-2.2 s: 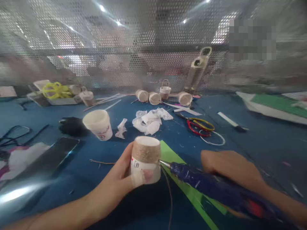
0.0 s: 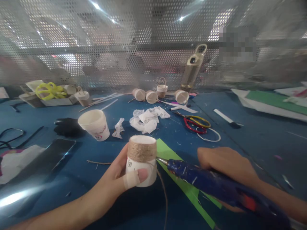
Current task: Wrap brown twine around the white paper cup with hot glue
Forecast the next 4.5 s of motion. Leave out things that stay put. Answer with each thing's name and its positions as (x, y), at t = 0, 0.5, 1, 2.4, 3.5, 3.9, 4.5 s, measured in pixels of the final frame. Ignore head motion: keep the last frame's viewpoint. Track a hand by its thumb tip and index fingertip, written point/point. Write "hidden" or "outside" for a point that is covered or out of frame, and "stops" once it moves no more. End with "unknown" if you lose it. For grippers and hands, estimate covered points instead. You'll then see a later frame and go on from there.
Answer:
blue hot glue gun: (219, 187) (221, 191) (215, 176) hidden (195, 151) (192, 150) (190, 149)
brown twine strand: (166, 195) (157, 192) (155, 193) hidden (181, 192) (182, 193) (183, 195)
left hand: (147, 165)/(147, 141) (147, 166)/(149, 142) (146, 164)/(146, 141) (149, 162)/(144, 142) (151, 160)/(147, 141) (154, 165)/(151, 145) (156, 168)/(154, 147)

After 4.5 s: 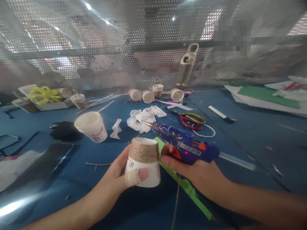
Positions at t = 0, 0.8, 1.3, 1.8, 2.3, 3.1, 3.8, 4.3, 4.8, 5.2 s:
twine-wrapped white paper cup: (143, 162) (144, 162) (145, 164) (141, 157) (140, 158) (137, 156) stops
blue hot glue gun: (185, 145) (182, 147) (183, 149) (198, 150) (207, 159) (208, 170) (208, 172) (209, 175) (210, 173) (210, 172)
brown twine strand: (178, 188) (177, 192) (177, 196) (171, 188) (168, 185) (164, 188) (159, 190) (163, 188) (158, 190) (157, 191)
left hand: (152, 165)/(151, 146) (154, 165)/(151, 144) (158, 170)/(152, 146) (147, 160)/(145, 140) (141, 159)/(146, 144) (142, 157)/(140, 137) (143, 158)/(141, 139) (146, 158)/(142, 140) (139, 159)/(137, 134) (140, 158)/(137, 134)
right hand: (162, 155)/(165, 155) (160, 156)/(163, 156) (159, 159)/(164, 158) (169, 152)/(178, 154) (184, 158)/(194, 164) (185, 164)/(203, 167) (187, 163)/(203, 167) stops

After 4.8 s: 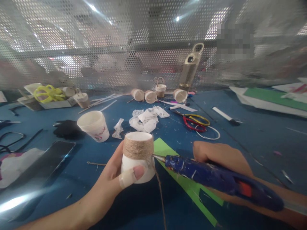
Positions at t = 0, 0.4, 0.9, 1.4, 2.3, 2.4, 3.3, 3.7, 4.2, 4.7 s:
twine-wrapped white paper cup: (138, 157) (138, 157) (138, 157) (141, 156) (145, 156) (144, 156) (147, 160) (150, 162) (152, 164) (154, 167)
blue hot glue gun: (217, 178) (217, 176) (215, 174) (205, 161) (200, 163) (209, 156) (209, 147) (203, 147) (199, 149) (198, 150)
brown twine strand: (161, 194) (161, 194) (160, 194) (164, 195) (167, 196) (172, 194) (184, 194) (185, 195) (185, 198) (184, 198)
left hand: (142, 160)/(140, 135) (143, 160)/(140, 135) (144, 159)/(140, 136) (149, 161)/(145, 141) (154, 161)/(149, 140) (153, 160)/(147, 140) (155, 162)/(151, 143) (157, 165)/(155, 145) (158, 168)/(157, 147) (162, 169)/(159, 142)
right hand: (195, 167)/(210, 171) (194, 166)/(209, 170) (193, 162)/(210, 169) (169, 179)/(178, 163) (165, 170)/(169, 161) (170, 161)/(172, 153) (174, 153)/(182, 162) (172, 154)/(178, 159) (171, 158)/(175, 157) unknown

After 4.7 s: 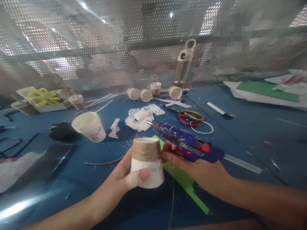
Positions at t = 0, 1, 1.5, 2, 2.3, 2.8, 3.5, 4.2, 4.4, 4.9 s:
twine-wrapped white paper cup: (147, 162) (143, 159) (140, 157) (132, 153) (132, 154) (132, 154) (132, 152) (132, 153) (130, 154) (129, 152)
blue hot glue gun: (187, 144) (187, 146) (191, 148) (200, 156) (206, 161) (207, 168) (205, 168) (205, 171) (203, 169) (198, 160)
brown twine strand: (174, 189) (172, 189) (173, 187) (150, 183) (152, 183) (153, 185) (152, 184) (153, 186) (151, 186) (145, 186)
left hand: (152, 164)/(152, 139) (154, 159)/(148, 141) (145, 156)/(146, 140) (125, 148)/(130, 131) (128, 150)/(128, 129) (130, 153)/(126, 128) (131, 152)/(125, 128) (131, 153)/(128, 129) (128, 151)/(127, 130) (129, 146)/(127, 129)

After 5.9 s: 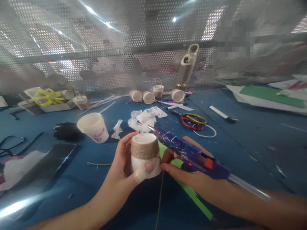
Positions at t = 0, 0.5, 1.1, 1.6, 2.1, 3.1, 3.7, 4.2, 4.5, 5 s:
twine-wrapped white paper cup: (146, 156) (146, 158) (149, 160) (151, 163) (149, 163) (139, 160) (137, 158) (136, 157) (136, 156) (146, 157)
blue hot glue gun: (191, 155) (197, 146) (190, 144) (190, 146) (188, 149) (213, 172) (213, 175) (212, 173) (199, 148) (196, 154)
brown twine strand: (161, 190) (175, 189) (176, 189) (177, 189) (175, 191) (156, 189) (156, 190) (153, 189) (154, 189) (162, 189)
left hand: (151, 159)/(139, 134) (150, 161)/(140, 136) (153, 162)/(144, 138) (154, 164)/(148, 139) (158, 170)/(150, 141) (136, 153)/(136, 132) (135, 156)/(132, 131) (134, 155)/(130, 130) (136, 154)/(131, 131) (151, 164)/(139, 136)
right hand: (162, 166)/(171, 161) (166, 154)/(172, 161) (167, 155)/(170, 156) (165, 157)/(171, 150) (165, 158)/(170, 152) (186, 167)/(202, 170) (190, 171)/(205, 171) (190, 166)/(205, 169) (180, 149)/(192, 156) (164, 173)/(170, 164)

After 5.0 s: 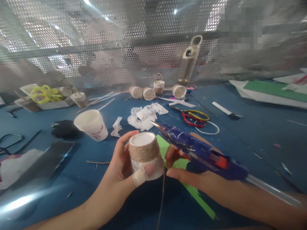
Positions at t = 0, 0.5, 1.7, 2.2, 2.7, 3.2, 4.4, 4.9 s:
twine-wrapped white paper cup: (146, 156) (147, 156) (150, 160) (153, 163) (151, 166) (148, 161) (137, 155) (139, 154)
blue hot glue gun: (200, 153) (202, 151) (197, 141) (194, 142) (193, 150) (194, 149) (217, 169) (215, 175)
brown twine strand: (163, 190) (170, 190) (184, 190) (184, 191) (185, 191) (178, 189) (156, 189) (155, 190)
left hand: (151, 164)/(138, 134) (154, 166)/(139, 134) (157, 161)/(145, 136) (157, 166)/(147, 137) (162, 174)/(152, 138) (151, 161)/(143, 133) (133, 151)/(130, 128) (140, 154)/(132, 129)
right hand: (165, 173)/(171, 164) (168, 159)/(173, 161) (171, 154)/(175, 158) (169, 153)/(175, 158) (165, 159)/(173, 152) (165, 160)/(174, 157) (194, 161)/(211, 172) (197, 166)/(209, 168)

